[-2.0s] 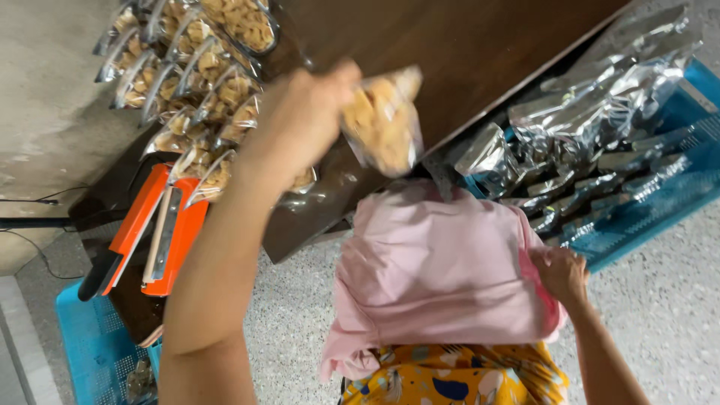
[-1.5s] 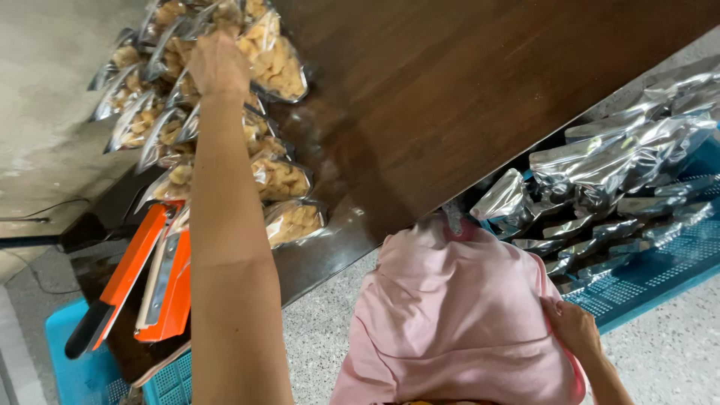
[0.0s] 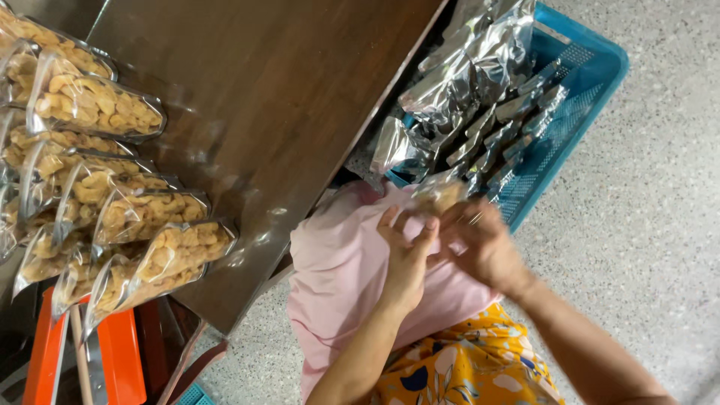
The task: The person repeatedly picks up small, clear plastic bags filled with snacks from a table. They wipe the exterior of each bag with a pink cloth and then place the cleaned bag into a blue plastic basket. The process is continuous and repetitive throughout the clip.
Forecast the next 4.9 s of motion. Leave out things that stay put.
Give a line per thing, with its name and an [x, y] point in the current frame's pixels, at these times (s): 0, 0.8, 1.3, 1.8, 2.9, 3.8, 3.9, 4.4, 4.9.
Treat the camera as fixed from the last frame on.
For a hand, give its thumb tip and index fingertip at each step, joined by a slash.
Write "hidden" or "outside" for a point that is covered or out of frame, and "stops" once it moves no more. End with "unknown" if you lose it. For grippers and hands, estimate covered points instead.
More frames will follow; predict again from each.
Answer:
pink cloth: [366, 276] [407, 279] [452, 262] [405, 243] [391, 284] [376, 228] [390, 264] [392, 240] [407, 271]
clear foil-backed snack bag: [436, 202] [378, 238] [385, 235] [369, 237] [379, 241] [374, 265] [381, 256] [369, 278] [375, 267]
left hand: [428, 226]/[397, 210] [336, 273]/[333, 259] [343, 264]/[344, 252] [355, 271]/[360, 266] [352, 260]/[354, 256] [361, 281]/[360, 276] [362, 279]/[361, 276] [361, 285]/[357, 283] [365, 285]/[362, 289]
right hand: [446, 239]/[444, 232] [444, 203]/[449, 196] [650, 182]/[607, 182] [380, 287]/[402, 277] [409, 198]/[405, 197] [383, 225]/[382, 207] [413, 201]/[413, 191] [388, 273]/[399, 258] [482, 188]/[457, 195]

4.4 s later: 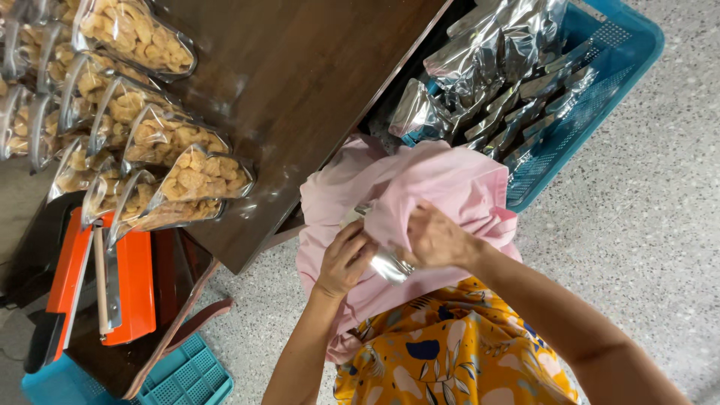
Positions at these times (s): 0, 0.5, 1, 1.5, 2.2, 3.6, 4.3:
pink cloth: [411, 208] [421, 242] [383, 233] [389, 234] [388, 236] [386, 231] [389, 239]
clear foil-backed snack bag: [385, 239] [396, 224] [411, 233] [417, 235] [414, 230] [400, 232] [417, 228]
left hand: [375, 245]/[373, 242] [383, 241]/[380, 242] [442, 186]/[443, 174] [430, 182]/[434, 174] [422, 176]/[426, 170] [449, 185]/[437, 161] [439, 171]/[438, 170]
right hand: [402, 239]/[415, 227] [510, 166]/[482, 172] [459, 229]/[478, 240] [446, 187]/[456, 191] [439, 181]/[453, 191] [452, 194]/[462, 182] [452, 181]/[445, 177]

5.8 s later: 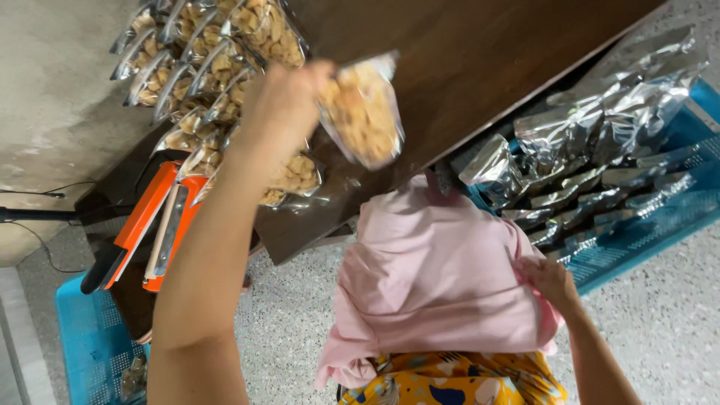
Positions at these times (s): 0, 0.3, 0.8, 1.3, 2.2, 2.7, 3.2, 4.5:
pink cloth: [439, 276] [438, 291] [445, 293] [443, 289] [443, 289] [443, 289] [491, 282] [478, 262]
clear foil-backed snack bag: [362, 113] [288, 43] [297, 48] [299, 54] stops
clear foil-backed snack bag: [493, 169] [493, 169] [493, 169] [502, 161] [546, 208] [483, 236] [473, 237] [447, 253]
left hand: [317, 88]/[332, 77] [246, 23]/[255, 13] [271, 46]/[252, 30] [241, 47]/[224, 38] [476, 233]/[455, 222] [427, 247]/[428, 233] [419, 248]/[422, 241] [420, 264]/[423, 260]
right hand: [524, 260]/[526, 264] [504, 266]/[511, 269] [525, 261]/[532, 274] [529, 191]/[531, 185] [510, 269]/[509, 251] [570, 242]/[573, 245] [617, 242]/[605, 243] [436, 258]/[447, 233]

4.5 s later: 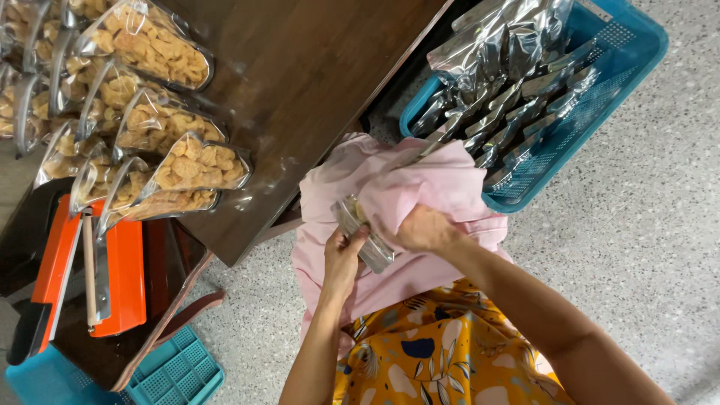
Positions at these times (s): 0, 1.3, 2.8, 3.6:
pink cloth: [411, 214] [429, 224] [402, 223] [394, 252]
clear foil-backed snack bag: [377, 214] [405, 182] [381, 226] [413, 214]
left hand: [363, 232]/[366, 228] [356, 226]/[352, 229] [361, 242]/[358, 247] [428, 165]/[426, 149]
right hand: [370, 222]/[375, 194] [588, 162]/[561, 147] [405, 179]/[398, 163] [465, 216]/[470, 215]

